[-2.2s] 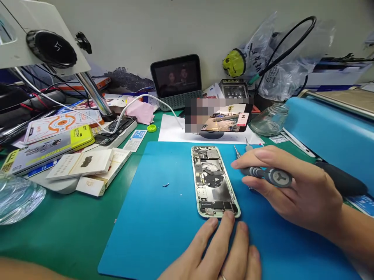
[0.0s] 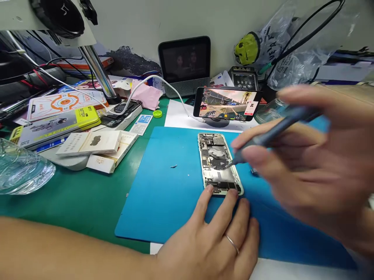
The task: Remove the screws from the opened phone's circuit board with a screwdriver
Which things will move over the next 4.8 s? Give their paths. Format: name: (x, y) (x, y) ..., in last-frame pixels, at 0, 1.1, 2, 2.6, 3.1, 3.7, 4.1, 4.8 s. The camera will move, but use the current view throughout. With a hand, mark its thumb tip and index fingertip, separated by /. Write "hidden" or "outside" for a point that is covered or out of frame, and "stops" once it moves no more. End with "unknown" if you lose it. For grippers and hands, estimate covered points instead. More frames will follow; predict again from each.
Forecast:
grey precision screwdriver: (270, 138) (249, 155) (253, 146) (258, 147) (255, 158) (233, 177) (228, 179) (231, 179)
small metal bracket: (174, 166) (174, 166) (172, 165) (181, 165) hidden hidden hidden hidden
left hand: (249, 243)/(256, 221) (241, 235)/(255, 224) (165, 167)/(168, 167) (180, 162)/(175, 169) (203, 161)/(199, 168) (192, 171)/(194, 179) (188, 173)/(194, 184) (182, 172)/(190, 181)
right hand: (243, 150)/(280, 89) (228, 162)/(247, 119) (233, 152)/(257, 108) (239, 148)/(275, 110) (244, 155)/(226, 144) (229, 170)/(216, 172) (229, 170)/(218, 174) (231, 168)/(220, 175)

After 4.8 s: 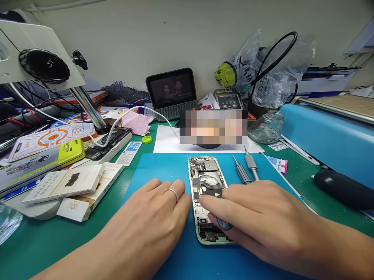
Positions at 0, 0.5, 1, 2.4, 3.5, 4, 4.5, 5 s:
grey precision screwdriver: (223, 220) (223, 218) (232, 211) (245, 216) (242, 210) (234, 214) (226, 221) (226, 218)
small metal bracket: hidden hidden (209, 202) hidden (200, 201) (197, 205) (197, 211) hidden
left hand: (168, 209)/(180, 218) (180, 201)/(181, 217) (211, 194)/(204, 211) (215, 198)/(213, 208) (204, 199)/(201, 211) (201, 198)/(201, 214) (195, 202)/(198, 183) (199, 203)/(204, 183)
right hand: (220, 206)/(210, 212) (223, 206)/(212, 210) (214, 200)/(206, 206) (223, 196)/(201, 192) (215, 196)/(206, 201) (211, 204)/(209, 212) (211, 208)/(209, 224) (213, 210)/(205, 223)

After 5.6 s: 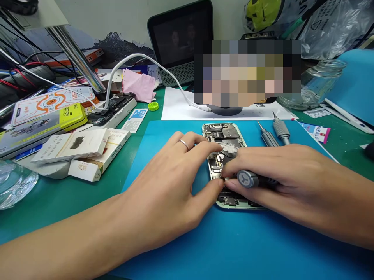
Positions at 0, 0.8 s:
left hand: (218, 172)/(223, 151) (218, 173)/(226, 159)

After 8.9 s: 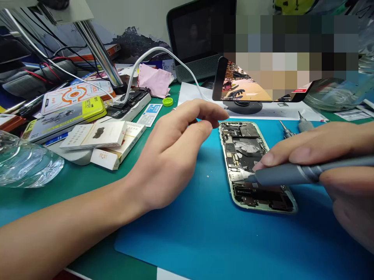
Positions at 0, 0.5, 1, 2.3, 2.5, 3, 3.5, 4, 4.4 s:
grey precision screwdriver: hidden hidden hidden hidden hidden (289, 142) (265, 153) (363, 101) outside
left hand: (207, 121)/(233, 122) (204, 112)/(224, 115) (202, 109)/(210, 122) (249, 154)/(249, 129) (258, 160)/(252, 164) (247, 167)/(238, 182) (203, 136)/(222, 144) (248, 130)/(260, 101) (260, 158)/(269, 134)

